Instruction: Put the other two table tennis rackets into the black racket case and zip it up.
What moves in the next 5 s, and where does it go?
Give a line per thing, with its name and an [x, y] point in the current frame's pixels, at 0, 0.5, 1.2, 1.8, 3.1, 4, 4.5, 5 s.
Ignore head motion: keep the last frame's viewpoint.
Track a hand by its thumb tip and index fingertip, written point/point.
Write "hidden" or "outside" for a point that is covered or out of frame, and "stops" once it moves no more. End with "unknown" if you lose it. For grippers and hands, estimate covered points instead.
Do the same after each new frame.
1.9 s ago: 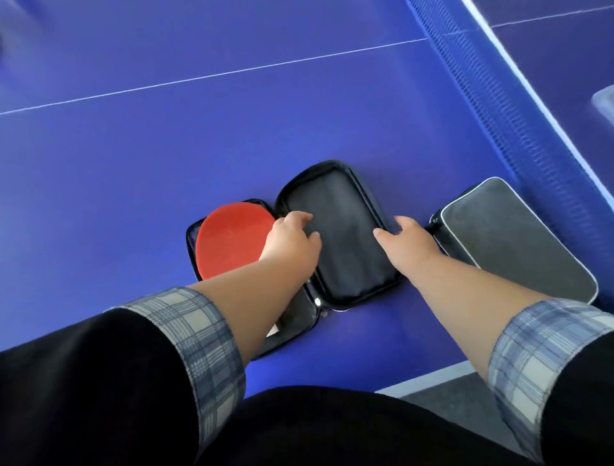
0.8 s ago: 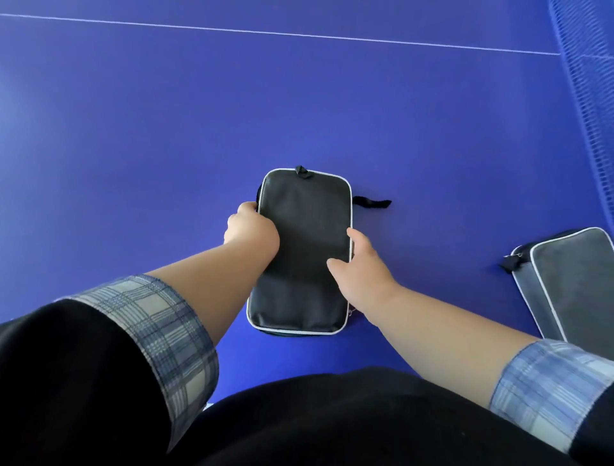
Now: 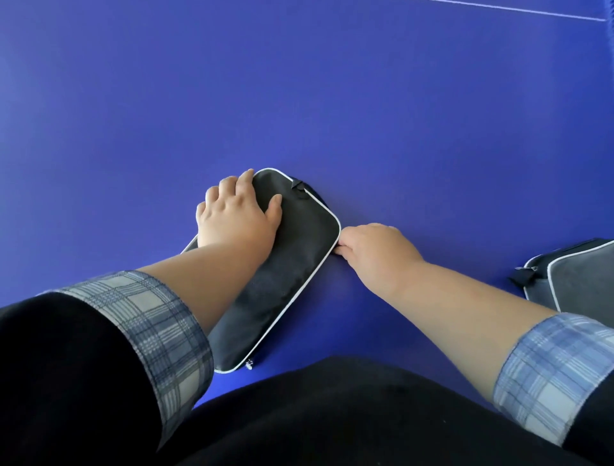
black racket case with white piping: [269, 267] [266, 266] [267, 265] [229, 284] [220, 287] [225, 292] [222, 294] [226, 284]
left hand: [273, 195]/[245, 170] [274, 193]/[246, 169] [273, 191]/[245, 167] [228, 266]/[208, 230] [220, 368]/[223, 376] [228, 359]/[228, 365] [152, 386]/[152, 394] [90, 304]/[91, 295]
right hand: [338, 238]/[345, 248] [334, 221]/[326, 224] [343, 244]/[328, 242] [309, 281]/[326, 274] [198, 305]/[200, 250] [193, 304]/[199, 245] [182, 336]/[199, 250] [184, 337]/[201, 252]

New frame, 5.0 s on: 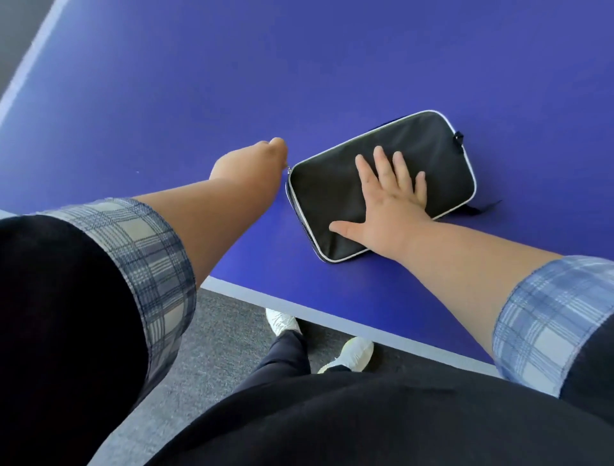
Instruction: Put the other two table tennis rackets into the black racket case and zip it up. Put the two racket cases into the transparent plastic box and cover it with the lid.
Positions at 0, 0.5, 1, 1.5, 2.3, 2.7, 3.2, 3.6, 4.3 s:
black racket case with white piping: [381, 184] [378, 186] [366, 190] [381, 183] [391, 194] [389, 195] [386, 196] [501, 233] outside
left hand: [254, 175]/[263, 164] [332, 120]/[352, 118] [362, 108]/[372, 117] [370, 116]/[351, 136] [434, 108]/[414, 123] [432, 100]/[414, 107] [405, 147]/[362, 167] [513, 162]/[464, 185] outside
right hand: [330, 221]/[361, 154] [332, 224]/[362, 158] [371, 113]/[379, 123] [412, 101]/[419, 102] [475, 167]/[476, 166] [469, 217]/[462, 227] [417, 223]/[408, 226] [531, 276]/[511, 274] outside

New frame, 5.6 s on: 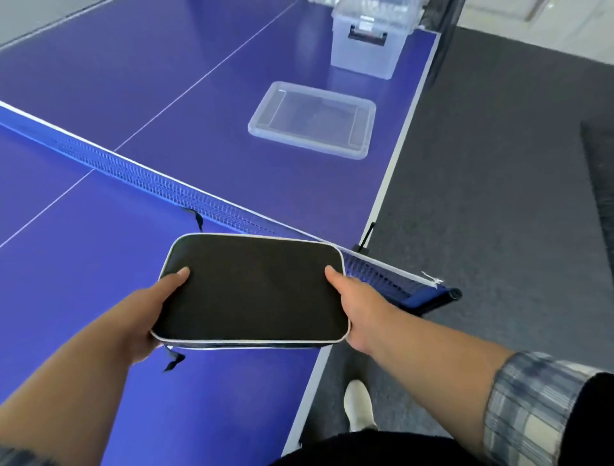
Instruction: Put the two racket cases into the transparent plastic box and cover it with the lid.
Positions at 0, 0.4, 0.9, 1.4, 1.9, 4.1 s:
black racket case with white piping: [253, 288] [384, 188] outside [576, 71] [543, 16] [375, 41]
gray racket case with white piping: [251, 347] [348, 253] [518, 191] [502, 143] [486, 85] hidden
left hand: [190, 277]/[198, 292] [308, 158]/[303, 179] [577, 90]/[541, 117] [538, 46]/[515, 72] outside/[501, 11] [368, 37]/[359, 52]
right hand: [321, 270]/[317, 277] [468, 174]/[452, 188] outside outside [589, 19]/[582, 9] [374, 21]/[363, 23]

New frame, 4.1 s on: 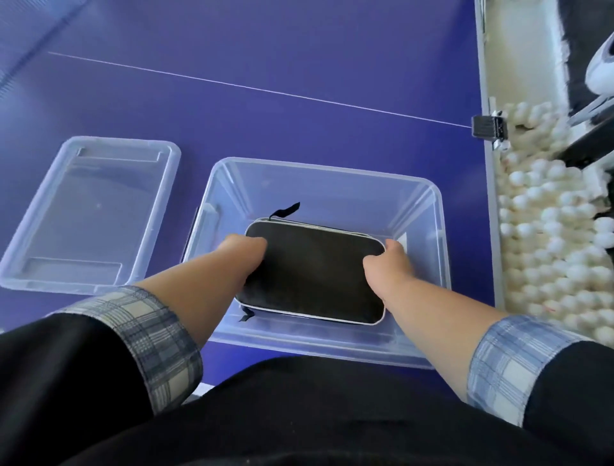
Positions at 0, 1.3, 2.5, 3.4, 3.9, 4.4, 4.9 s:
transparent plastic lid: [93, 213] [97, 212] [161, 165] [310, 225] [313, 251] [311, 245] [310, 244]
left hand: [256, 246]/[243, 242] [24, 269]/[15, 244] [86, 274]/[105, 250] [453, 310]/[449, 275] [459, 298]/[451, 251] [425, 272]/[440, 242] [413, 261]/[423, 234]
right hand: [373, 259]/[386, 242] [118, 262]/[138, 271] [243, 208]/[242, 206] [445, 238]/[439, 220] [451, 233]/[444, 224] [438, 223]/[462, 210] [430, 237]/[447, 239]

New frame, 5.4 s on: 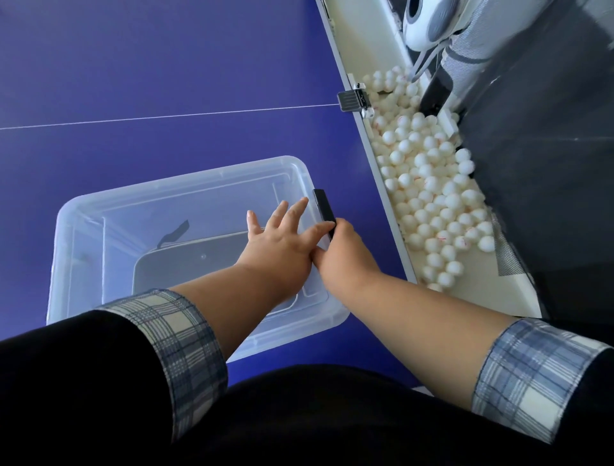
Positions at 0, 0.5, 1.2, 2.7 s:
left hand: [313, 250]/[331, 214] [316, 248]/[327, 215] [251, 265]/[243, 225] [104, 265]/[68, 242]
right hand: [309, 241]/[327, 226] [316, 250]/[338, 212] [256, 260]/[260, 217] [103, 228]/[121, 207]

